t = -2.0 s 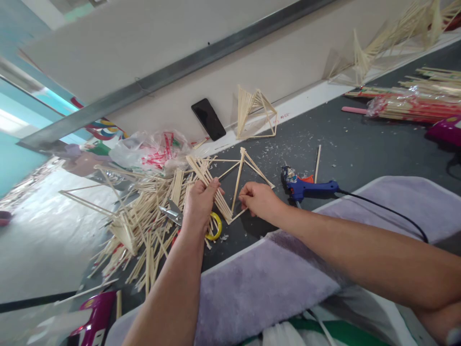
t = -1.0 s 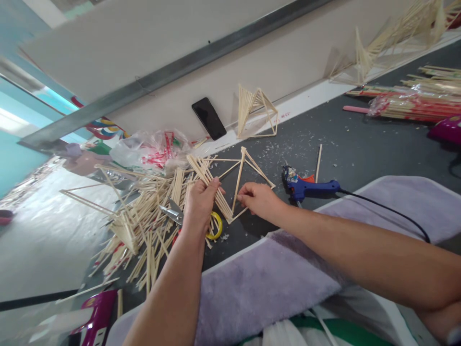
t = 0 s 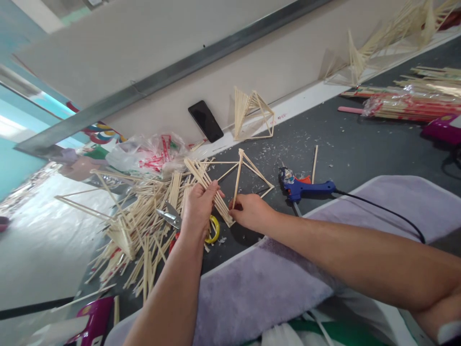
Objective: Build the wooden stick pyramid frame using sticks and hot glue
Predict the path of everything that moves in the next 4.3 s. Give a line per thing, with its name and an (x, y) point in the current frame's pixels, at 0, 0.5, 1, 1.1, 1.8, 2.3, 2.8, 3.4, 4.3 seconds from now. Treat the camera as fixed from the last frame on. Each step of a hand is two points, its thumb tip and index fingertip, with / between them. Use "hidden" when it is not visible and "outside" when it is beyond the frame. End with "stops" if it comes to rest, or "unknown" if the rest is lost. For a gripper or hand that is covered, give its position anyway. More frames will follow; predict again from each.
left hand: (218, 182)/(218, 188) (211, 178)/(213, 176) (210, 178)/(211, 179) stops

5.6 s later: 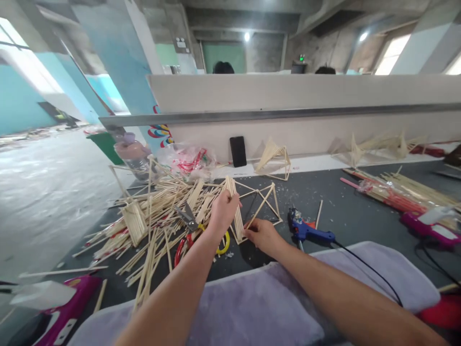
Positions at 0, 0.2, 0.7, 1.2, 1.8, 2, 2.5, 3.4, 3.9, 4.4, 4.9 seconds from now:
left hand: (237, 196)/(238, 205) (236, 196)/(237, 205) (236, 197)/(238, 206) (238, 197)/(240, 207) (238, 198)/(239, 207) (239, 199)/(239, 208) (239, 200)/(238, 208) (239, 200)/(239, 208) (242, 206)/(239, 211) stops

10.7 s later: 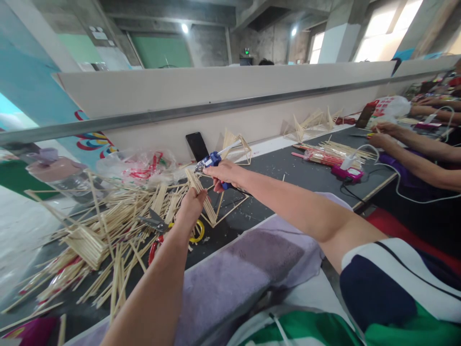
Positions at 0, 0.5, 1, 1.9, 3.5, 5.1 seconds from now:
blue hot glue gun: (212, 162) (211, 161) (210, 164) (217, 163) (263, 209) (263, 209)
right hand: (200, 172)/(211, 178) (199, 171)/(209, 178) (201, 173)/(212, 181) (205, 170)/(213, 182) (194, 192)/(202, 175) (229, 154)/(228, 123)

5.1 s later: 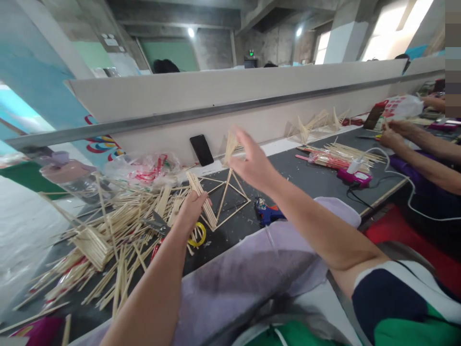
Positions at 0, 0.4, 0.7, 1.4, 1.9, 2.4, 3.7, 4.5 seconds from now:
wooden stick pyramid frame: hidden (221, 196) (223, 190) (221, 201) (224, 207) (227, 207) (229, 201) (230, 202)
right hand: (231, 159)/(230, 128) (251, 126)/(253, 101) (237, 143)/(231, 137) (216, 158)/(205, 153) (203, 173)/(204, 176) (202, 174)/(207, 180) (207, 182)/(211, 184) (206, 180)/(210, 184)

